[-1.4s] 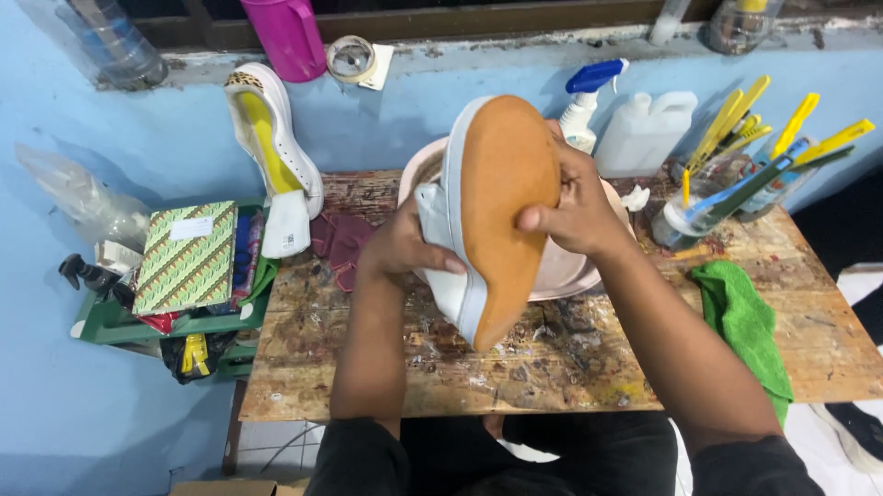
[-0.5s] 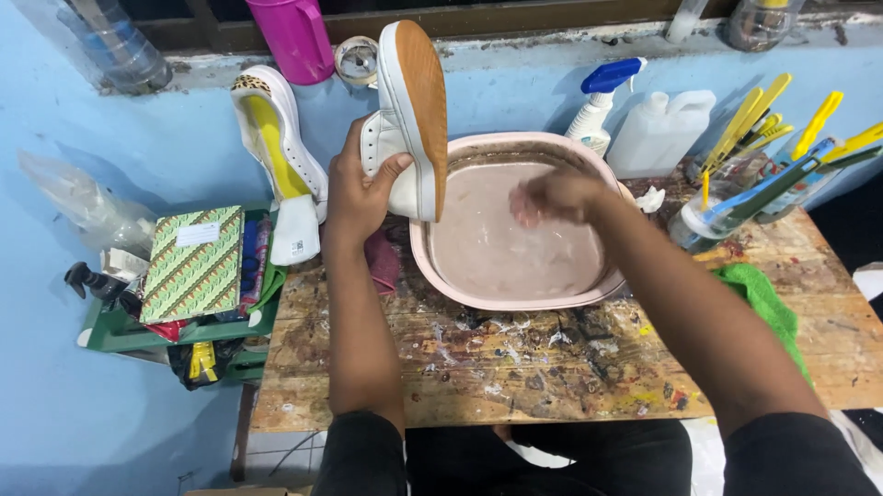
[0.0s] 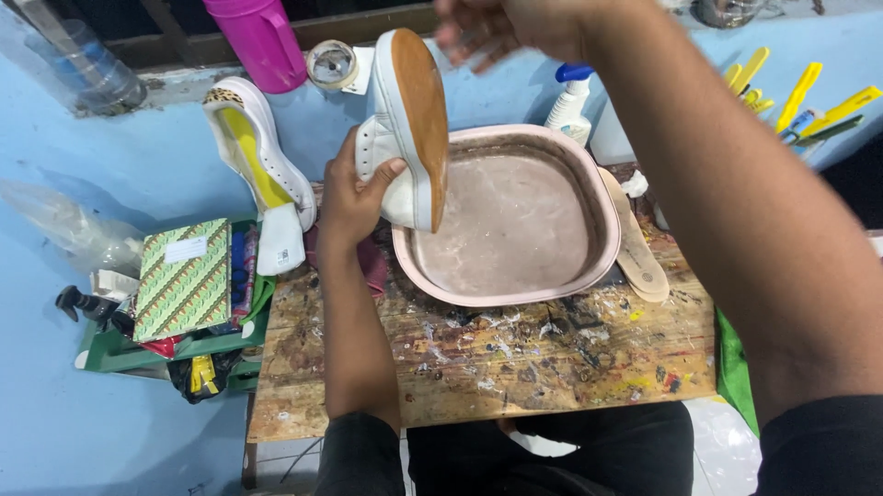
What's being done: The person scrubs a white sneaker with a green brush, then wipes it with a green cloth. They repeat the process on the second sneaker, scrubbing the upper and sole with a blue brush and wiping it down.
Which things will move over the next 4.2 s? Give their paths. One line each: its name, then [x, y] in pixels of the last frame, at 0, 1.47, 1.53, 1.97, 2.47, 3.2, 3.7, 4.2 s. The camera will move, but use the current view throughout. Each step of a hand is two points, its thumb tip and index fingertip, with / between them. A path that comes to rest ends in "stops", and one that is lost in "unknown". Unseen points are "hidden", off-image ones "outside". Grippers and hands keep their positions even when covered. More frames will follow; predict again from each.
white sneaker with tan gum sole: [406, 135] [414, 133] [414, 133] [422, 137] [426, 140] [421, 139] [418, 140] [413, 140]
left hand: [401, 155]/[389, 130] [404, 148]/[397, 115] [405, 149]/[398, 116] [413, 155]/[409, 128] [416, 160]/[414, 132] [409, 159]/[406, 131] [404, 155]/[400, 146] [398, 162]/[394, 141]
right hand: outside/[447, 33] [514, 200]/[515, 207] [520, 209]/[524, 212] [487, 52]/[474, 85] [465, 15]/[454, 48] [523, 196]/[516, 192] unknown

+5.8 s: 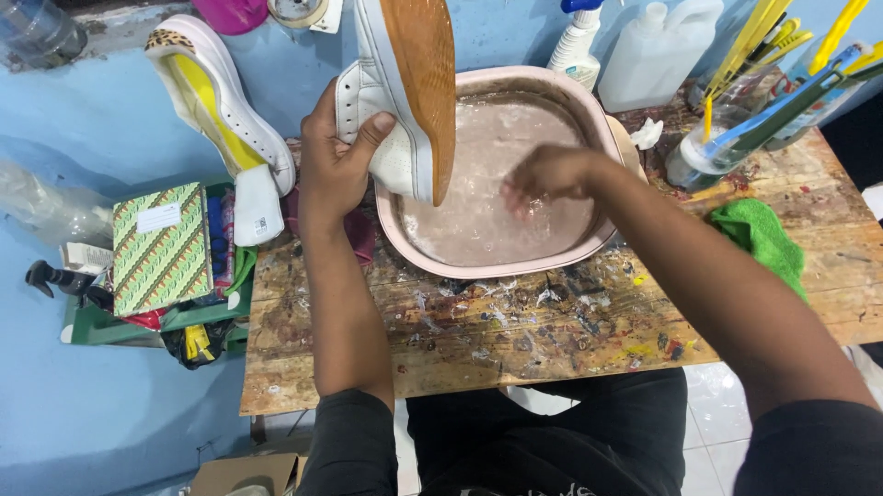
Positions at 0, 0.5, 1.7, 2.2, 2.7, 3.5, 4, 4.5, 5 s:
white sneaker with tan gum sole: [403, 94] [392, 82] [378, 53] [369, 70] [380, 83] [391, 67] [385, 73] [385, 69] [384, 76]
blue scrubbing brush: [780, 103] [780, 103] [780, 103] [780, 103] [780, 103] [810, 110] [800, 109] [836, 108] [841, 123]
left hand: [390, 111]/[379, 76] [374, 107]/[352, 64] [367, 73]/[349, 39] [357, 54]/[328, 18] [359, 90]/[331, 52] [391, 131]/[358, 113] [387, 130]/[356, 116] [383, 129]/[355, 111] [383, 122]/[357, 108]

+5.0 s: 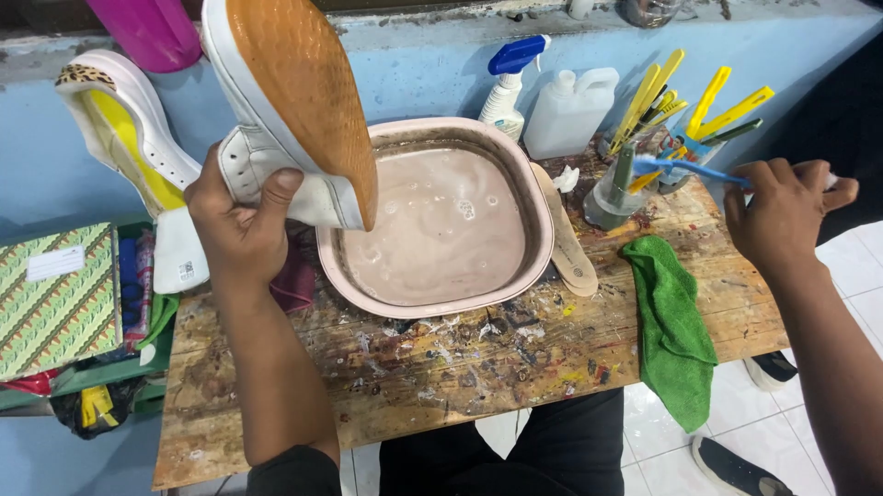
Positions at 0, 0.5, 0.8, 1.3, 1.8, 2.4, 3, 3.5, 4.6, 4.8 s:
white sneaker with tan gum sole: [292, 117] [292, 104] [288, 107] [293, 138] [298, 124] [294, 110] [291, 136] [304, 153] [388, 207] [389, 205]
blue scrubbing brush: [694, 169] [688, 172] [689, 189] [689, 176] [433, 187] [356, 113] [362, 184] [367, 181] [436, 237] [442, 228]
left hand: [292, 161]/[266, 146] [288, 151]/[262, 139] [288, 151]/[258, 133] [273, 154]/[251, 154] [266, 140]/[252, 126] [253, 133]/[233, 110] [238, 137]/[228, 111] [247, 126]/[235, 97] [372, 144]/[383, 126] [370, 143]/[381, 124]
right hand: [738, 188]/[740, 188] [732, 189]/[734, 188] [728, 197]/[732, 201] [745, 197]/[733, 216] [497, 229]/[480, 205] [440, 183]/[414, 167] [453, 206]/[430, 193] [456, 228]/[432, 205] [522, 229]/[515, 232] [525, 224]/[516, 225]

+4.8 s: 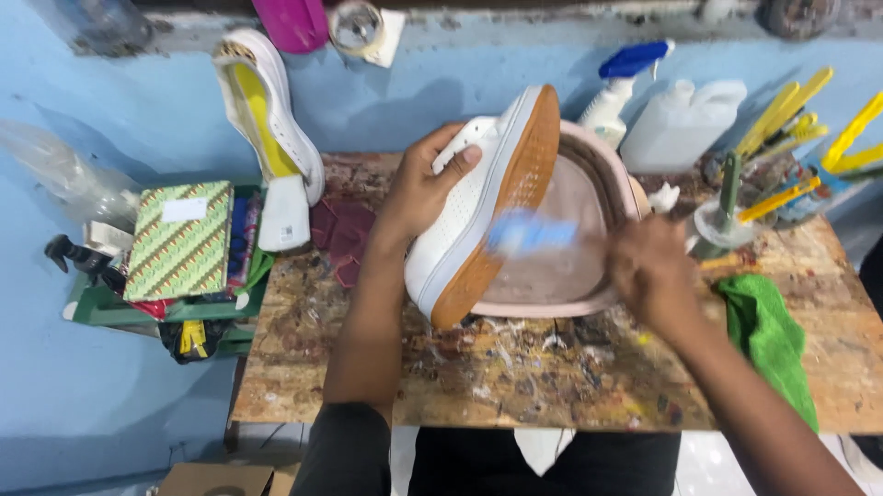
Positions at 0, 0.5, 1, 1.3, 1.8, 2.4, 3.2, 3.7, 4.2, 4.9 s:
white sneaker with tan gum sole: [486, 204] [486, 200] [488, 196] [491, 195] [491, 200] [488, 192] [480, 196] [487, 192] [484, 193] [481, 184]
blue scrubbing brush: [538, 234] [549, 213] [564, 178] [540, 207] [537, 199] [558, 163] [576, 110] [525, 193] [550, 199] [573, 115]
left hand: [479, 141]/[491, 123] [480, 144]/[492, 121] [473, 142]/[488, 124] [470, 140]/[485, 122] [470, 145]/[488, 128] [470, 147]/[486, 134] [463, 149]/[477, 136] [469, 150]/[482, 140] [462, 147]/[477, 135] [454, 137]/[471, 121]
right hand: [617, 240]/[607, 240] [615, 209]/[603, 217] [614, 205]/[601, 211] [620, 197]/[611, 214] [621, 196]/[612, 211] [614, 190]/[610, 210] [615, 179]/[608, 181] [592, 205]/[581, 212] [573, 239]/[559, 236] [593, 196]/[573, 166]

